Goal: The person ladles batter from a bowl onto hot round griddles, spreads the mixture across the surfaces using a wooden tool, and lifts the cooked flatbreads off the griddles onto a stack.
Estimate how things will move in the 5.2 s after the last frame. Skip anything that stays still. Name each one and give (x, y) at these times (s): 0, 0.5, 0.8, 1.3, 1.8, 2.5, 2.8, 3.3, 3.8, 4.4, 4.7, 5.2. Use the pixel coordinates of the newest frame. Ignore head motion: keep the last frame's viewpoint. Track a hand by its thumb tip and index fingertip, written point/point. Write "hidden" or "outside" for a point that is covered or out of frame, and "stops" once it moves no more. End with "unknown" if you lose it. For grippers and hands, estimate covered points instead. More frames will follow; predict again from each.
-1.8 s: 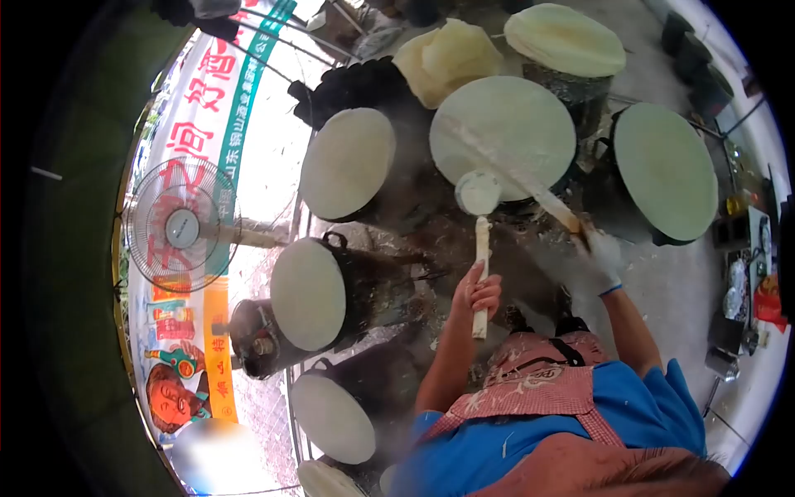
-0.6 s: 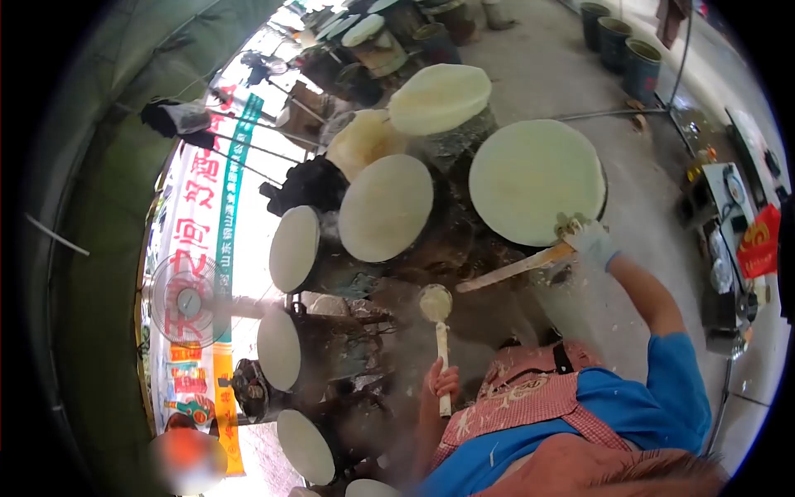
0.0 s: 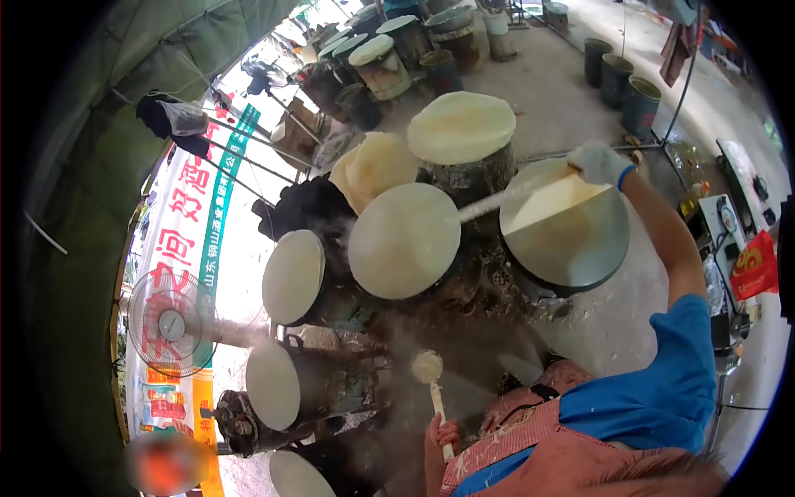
metal ladle with wooden handle: (436, 395) (436, 364) (426, 364) (428, 369) (497, 487) outside outside hidden outside (573, 235) (555, 201) (521, 203)
long wooden batter spreader: (509, 196) (399, 59) (475, 29) (515, 115) (357, 303) outside outside outside outside (659, 213) (636, 209) (587, 200)
round thin flatbread: (547, 195) (479, 90) (432, 84) (462, 124) stops
left hand: (438, 414)/(441, 429) (443, 383)/(450, 394) (436, 372)/(445, 378) (447, 368)/(454, 364) (517, 487)/(510, 481) outside outside unknown
right hand: (580, 167)/(579, 166) (467, 38)/(466, 38) (485, 58)/(488, 62) (508, 129)/(512, 133) (424, 287)/(421, 287) outside outside outside (591, 474)/(586, 462) (693, 251)/(689, 238) (668, 248)/(664, 242) (612, 225)/(610, 224)

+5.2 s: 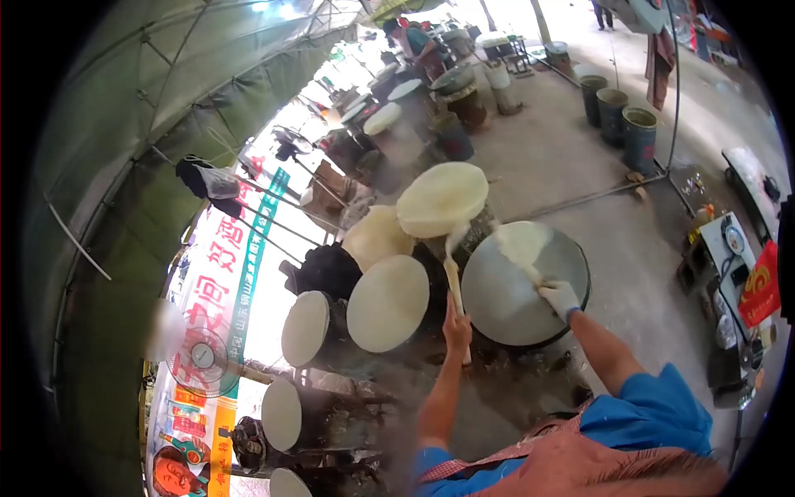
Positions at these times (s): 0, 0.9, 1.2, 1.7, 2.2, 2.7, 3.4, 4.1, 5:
metal ladle with wooden handle: (453, 276) (474, 363) (466, 383) (475, 411) (475, 429) (480, 434) (465, 461) (436, 485) (498, 430)
long wooden batter spreader: (525, 265) (554, 242) (564, 250) (513, 262) (529, 284) (540, 292) (588, 284) (551, 347) (574, 271)
left hand: (466, 320)/(454, 300) (481, 401)/(470, 382) (488, 415)/(469, 398) (502, 435)/(480, 426) (509, 449)/(485, 445) (512, 452)/(488, 450) (486, 484)/(467, 473) outside (501, 466)/(501, 469)
right hand: (552, 286)/(553, 284) (575, 283)/(574, 282) (579, 264)/(578, 267) (559, 261)/(563, 267) (572, 265)/(574, 268) (579, 258)/(576, 263) (634, 335)/(629, 332) (576, 370)/(579, 365) (596, 311)/(596, 307)

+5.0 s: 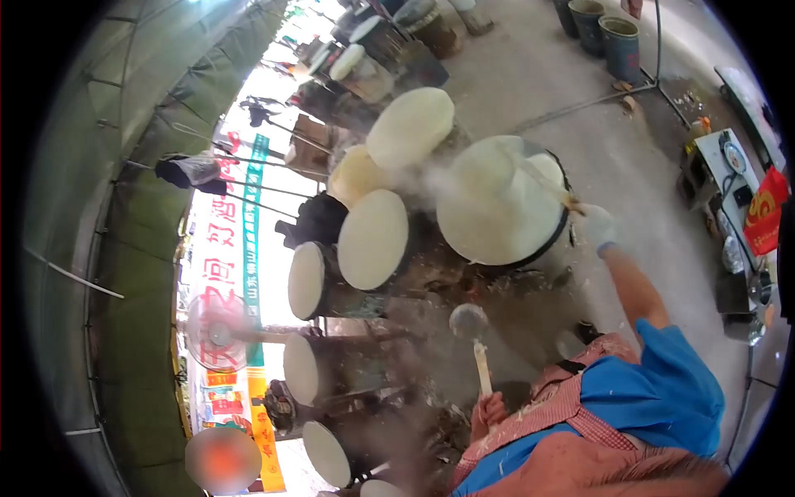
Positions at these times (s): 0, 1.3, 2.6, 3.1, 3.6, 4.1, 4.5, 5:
metal ladle with wooden handle: (481, 357) (453, 359) (425, 354) (440, 485) (424, 486) (411, 476) (491, 492) outside
long wooden batter spreader: (544, 183) (562, 181) (422, 305) (360, 443) (323, 434) (311, 434) (354, 475) outside
left hand: (488, 395)/(488, 398) (459, 379)/(458, 389) (420, 373)/(426, 383) (439, 493)/(446, 492) (425, 492)/(427, 495) (408, 480)/(401, 476) (491, 495)/(486, 493) (561, 495)/outside
right hand: (573, 224)/(575, 221) (565, 190)/(569, 191) (487, 307)/(486, 296) (383, 413)/(385, 405) (335, 418)/(333, 414) (318, 415)/(317, 413) (361, 449)/(356, 448) outside

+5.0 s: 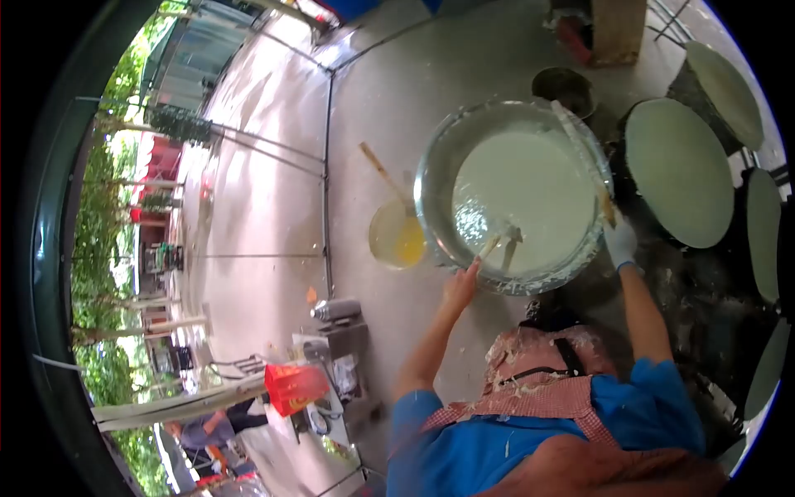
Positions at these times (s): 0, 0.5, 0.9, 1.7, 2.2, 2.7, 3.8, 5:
metal ladle with wooden handle: (488, 250) (479, 261) (479, 261) (489, 249) (443, 224) (430, 221) (401, 231) (395, 210)
long wooden batter spreader: (586, 164) (579, 154) (573, 141) stops
yellow plastic scraper: (410, 241) (409, 237) (389, 228) (611, 280) (579, 151) (535, 115) (584, 264) (464, 248)
left hand: (474, 282)/(477, 262) (401, 250)/(399, 245) (371, 235)/(367, 221) (463, 277)/(462, 258) (418, 262)/(415, 245) (425, 259)/(422, 243) (401, 257)/(407, 248) (408, 230)/(405, 223)
right hand: (605, 220)/(615, 206) (579, 238)/(587, 219) (477, 238)/(472, 223) (607, 288)/(614, 290) (581, 160)/(586, 159) (528, 125)/(536, 128) (576, 250)/(578, 243) (466, 239)/(469, 245)

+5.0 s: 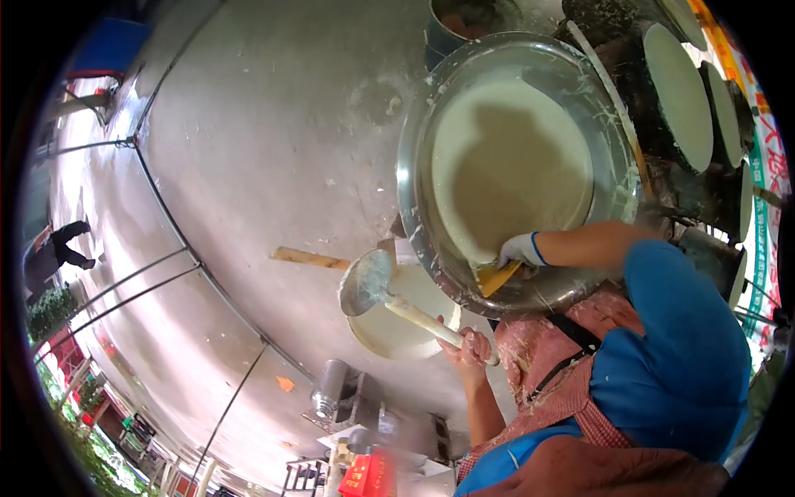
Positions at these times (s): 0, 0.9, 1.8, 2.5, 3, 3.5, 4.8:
metal ladle with wooden handle: (404, 308) (395, 275) (396, 284) (472, 319) (521, 389) (494, 443) (654, 331)
long wooden batter spreader: (615, 99) (615, 99) (615, 99) (615, 99) (615, 99) (615, 99) (669, 146)
yellow plastic scraper: (496, 276) (438, 190) (561, 92) (550, 128) (540, 158) (573, 277) hidden
left hand: (470, 334)/(437, 318) (473, 298)/(432, 288) (480, 311)/(437, 308) (541, 358)/(504, 343) (581, 393)/(546, 386) (551, 445)/(520, 438) (659, 354)/(648, 332)
right hand: (497, 267)/(504, 271) (452, 186)/(454, 196) (555, 92)/(557, 94) (539, 220)/(531, 216) (556, 190)/(552, 185) (592, 279)/(592, 257) (669, 198)/(668, 190)

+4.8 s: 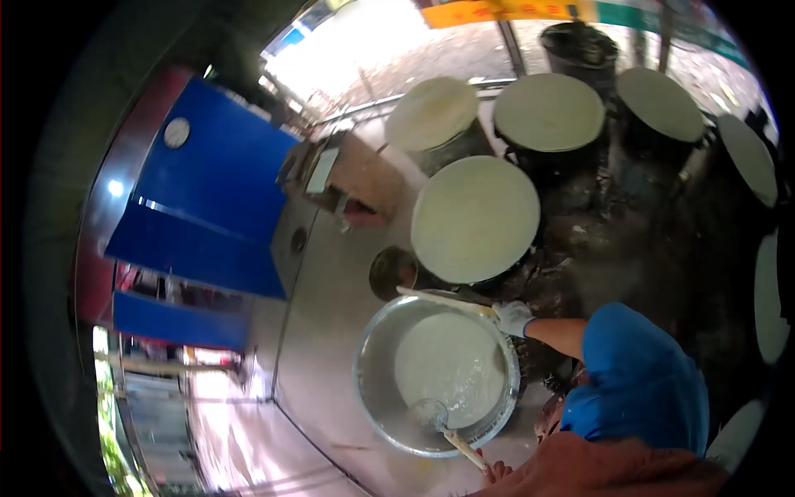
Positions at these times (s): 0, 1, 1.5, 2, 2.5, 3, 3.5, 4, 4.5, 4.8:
metal ladle with wooden handle: (455, 439) (577, 273) (575, 258) (548, 254) (548, 242) (543, 240) (535, 233) (534, 248) (546, 258) (537, 320)
long wooden batter spreader: (453, 302) (568, 149) (535, 104) (518, 143) (509, 157) outside (434, 0) outside (448, 69) (438, 97)
round thin flatbread: (549, 112) (549, 112) (549, 112) (549, 110) (549, 109) (549, 31) (518, 8) (423, 59) (428, 115) (428, 115)
left hand: (495, 450)/(487, 437) (606, 313)/(605, 293) (608, 287)/(599, 272) (578, 281)/(567, 274) (584, 263)/(571, 260) (580, 260)/(568, 255) (575, 243)/(557, 240) (576, 250)/(558, 251) (584, 253)/(571, 254) (573, 320)/(559, 310)
right hand: (497, 319)/(500, 310) (602, 124)/(597, 121) (591, 105)/(589, 98) (555, 121)/(556, 116) (544, 135)/(546, 129) outside outside (417, 6)/(422, 9) (464, 84)/(473, 86) (463, 97)/(466, 101)

